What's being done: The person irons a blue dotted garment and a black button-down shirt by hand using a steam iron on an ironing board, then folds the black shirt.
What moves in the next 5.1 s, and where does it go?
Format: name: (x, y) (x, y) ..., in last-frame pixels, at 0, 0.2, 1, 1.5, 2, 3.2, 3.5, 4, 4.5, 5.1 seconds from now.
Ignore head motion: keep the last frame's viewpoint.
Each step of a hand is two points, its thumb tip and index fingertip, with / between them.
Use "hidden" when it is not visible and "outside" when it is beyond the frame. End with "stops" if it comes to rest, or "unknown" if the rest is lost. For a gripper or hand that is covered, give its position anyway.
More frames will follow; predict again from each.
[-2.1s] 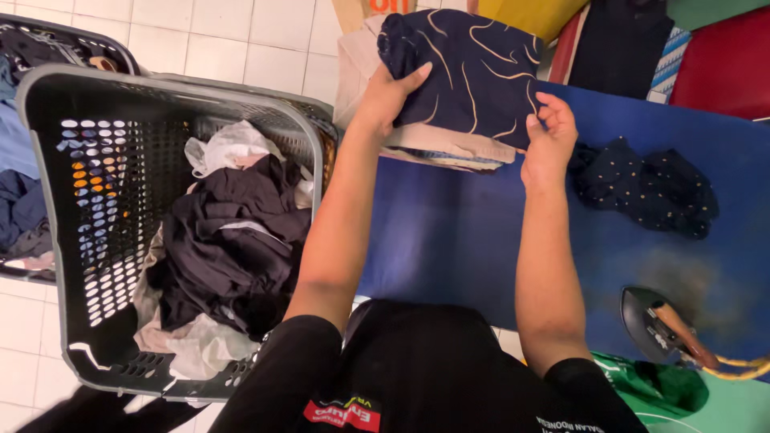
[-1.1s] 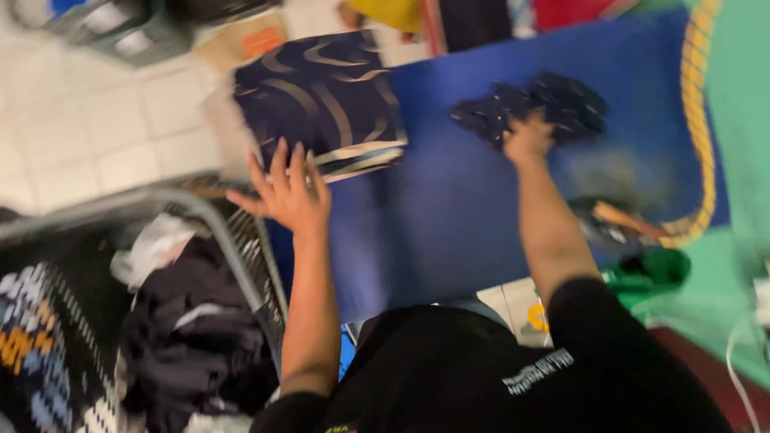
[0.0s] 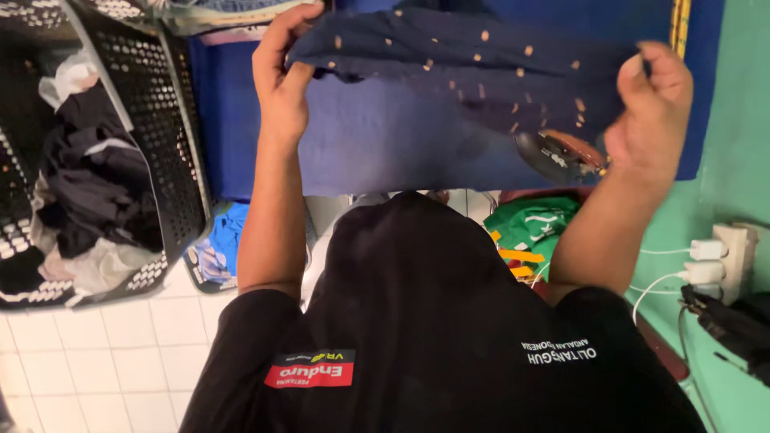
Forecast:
navy dotted garment: (469, 63) (421, 78) (402, 120) (404, 127) (406, 115) (439, 131) (459, 142) (432, 109) (477, 104) (372, 102)
left hand: (313, 57)/(320, 13) (375, 71)/(378, 30) (277, 59)/(297, 46) (368, 167)/(360, 150) (341, 141)/(336, 138) (299, 91)/(291, 80) (288, 117)/(263, 86) (299, 44)/(298, 42) (309, 29)/(307, 23) (306, 157)/(288, 156)
right hand: (628, 62)/(637, 42) (428, 112)/(507, 39) (575, 64)/(580, 41) (465, 182)/(491, 150) (477, 171)/(488, 142) (666, 87)/(687, 89) (698, 103)/(734, 91) (707, 62)/(741, 51) (603, 249)/(619, 241) (422, 148)/(424, 141)

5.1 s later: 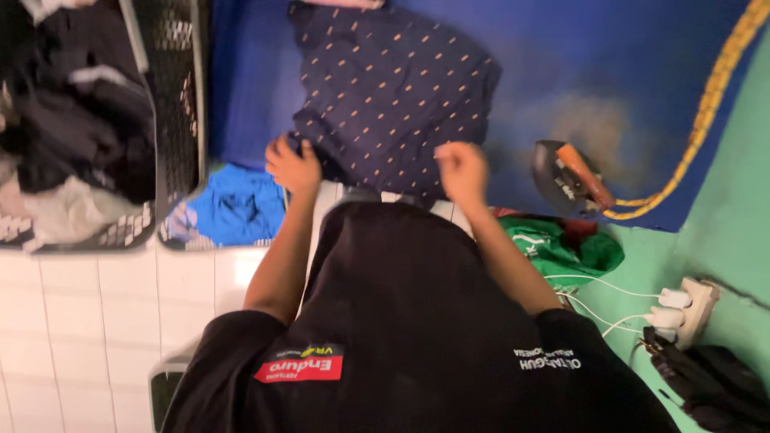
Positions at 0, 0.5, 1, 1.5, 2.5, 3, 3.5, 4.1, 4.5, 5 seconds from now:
navy dotted garment: (395, 99) (400, 114) (399, 123) (422, 109) (435, 117) (430, 111) stops
steam iron with wooden handle: (569, 178) (569, 178) (569, 178) (569, 178) (569, 178) (577, 168) (446, 176) (509, 96) (404, 93) (352, 65)
left hand: (307, 139)/(287, 134) (290, 170)/(280, 175) (318, 115)/(299, 95) (325, 35)/(317, 28) (367, 105)/(367, 75) (343, 158)/(336, 130) (354, 167)/(341, 135) (362, 166)/(352, 135) (351, 153)/(296, 124) (330, 141)/(300, 121)
right hand: (437, 157)/(439, 151) (475, 195)/(479, 177) (462, 94)/(478, 70) (530, 69)/(546, 62) (492, 165)/(513, 154) (588, 171)/(609, 146) (455, 179)/(454, 147) (514, 94)/(522, 61) (417, 78)/(403, 53) (369, 64)/(357, 29)

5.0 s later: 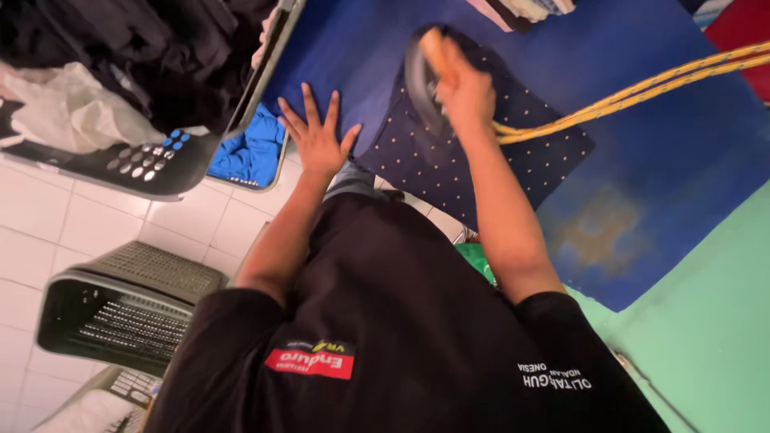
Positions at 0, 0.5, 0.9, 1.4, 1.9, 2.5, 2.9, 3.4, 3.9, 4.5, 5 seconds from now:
navy dotted garment: (475, 138) (475, 138) (475, 138) (475, 138) (475, 138) (459, 142) (454, 169) (442, 157) (415, 168) (431, 138) (432, 134)
steam iron with wooden handle: (433, 82) (414, 142) (487, 112) (544, 189) (592, 233) stops
left hand: (360, 134)/(335, 98) (313, 142)/(310, 121) (308, 138)/(307, 115) (308, 137)/(301, 111) (306, 141)/(290, 111) (422, 40)/(422, 7) (396, 92)/(401, 84) (381, 100)/(382, 73) (357, 113)/(353, 106) (428, 86)/(440, 60) (373, 192)/(382, 185)
right hand: (444, 80)/(451, 38) (426, 141)/(422, 105) (492, 110)/(509, 72) (558, 183)/(582, 169) (580, 239)/(623, 237) (552, 149)/(574, 136) (563, 187)/(568, 189) (528, 189)/(543, 183) (521, 217)/(524, 216) (526, 166)/(551, 158) (489, 256)/(505, 253)

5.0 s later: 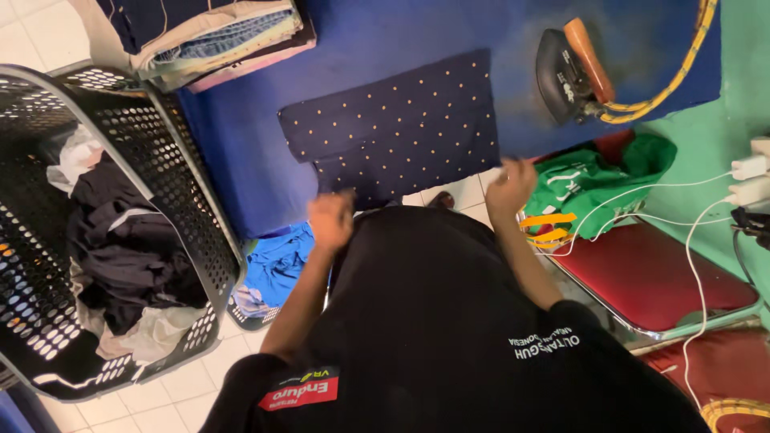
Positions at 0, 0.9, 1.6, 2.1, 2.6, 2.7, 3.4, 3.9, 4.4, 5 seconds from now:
navy dotted garment: (397, 130) (392, 148) (400, 121) stops
steam iron with wooden handle: (573, 72) (573, 72) (573, 72) (573, 72) (479, 118) (427, 148) (452, 77) (339, 169) (311, 169) (348, 112)
left hand: (345, 207)/(347, 198) (314, 235)/(320, 229) (325, 134)/(319, 121) (333, 150)/(318, 131) (281, 159)/(267, 153) (300, 152)/(289, 144) (284, 156)/(259, 145) (268, 181)/(254, 170) (259, 207)/(246, 195) (248, 208)/(234, 198)
right hand: (496, 172)/(505, 157) (491, 174)/(487, 171) (450, 99)/(456, 83) (573, 69)/(602, 51) (489, 134)/(488, 120) (438, 152)/(431, 130) (448, 83)/(453, 68) (345, 167)/(326, 153) (316, 166)/(296, 153) (352, 107)/(354, 92)

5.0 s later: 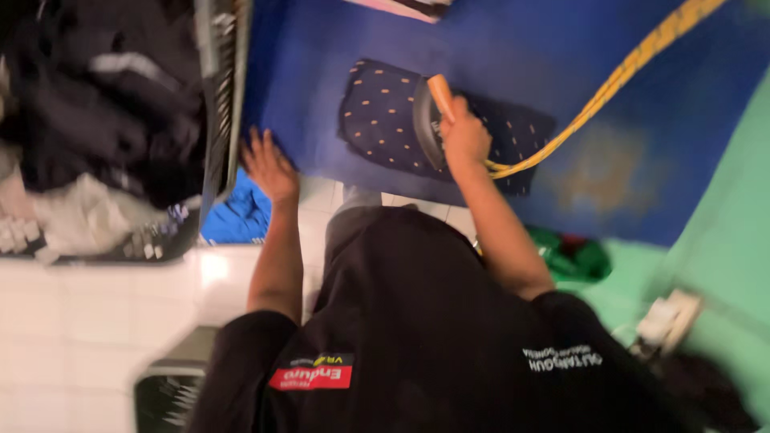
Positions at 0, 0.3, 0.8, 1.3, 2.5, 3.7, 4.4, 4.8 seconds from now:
navy dotted garment: (443, 127) (443, 127) (443, 127) (434, 138) (391, 123) (570, 122) (483, 137) (483, 137)
steam iron with wooden handle: (439, 120) (560, 158) (612, 183) (612, 183) (612, 183) (612, 183) (598, 167) (529, 140)
left hand: (277, 151)/(268, 132) (273, 141)/(264, 122) (447, 141)/(461, 132) (564, 137)/(569, 128) (357, 148)/(338, 120) (512, 87)/(547, 87) (412, 125)/(418, 100) (377, 124)/(378, 94)
right hand: (447, 118)/(457, 106) (557, 156)/(577, 156) (563, 170)/(587, 169) (527, 193)/(538, 195) (418, 104)/(422, 88) (547, 187)/(556, 185) (595, 160)/(614, 151) (522, 135)/(549, 114)

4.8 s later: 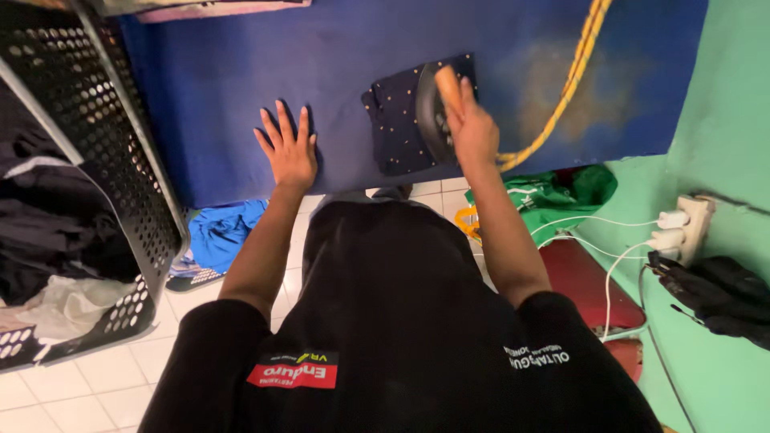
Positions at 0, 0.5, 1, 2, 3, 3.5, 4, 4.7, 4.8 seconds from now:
navy dotted garment: (411, 118) (411, 118) (411, 118) (397, 121) outside outside outside outside outside
steam iron with wooden handle: (445, 113) (406, 121) (447, 103) (519, 119) stops
left hand: (313, 139)/(303, 111) (279, 152)/(271, 121) (246, 166)/(234, 147) (305, 131)/(310, 124) outside outside outside outside (34, 148)/outside
right hand: (448, 107)/(467, 77) (404, 116)/(414, 93) (450, 98)/(454, 73) (446, 139)/(463, 119) outside outside outside outside (373, 36)/(393, 19)

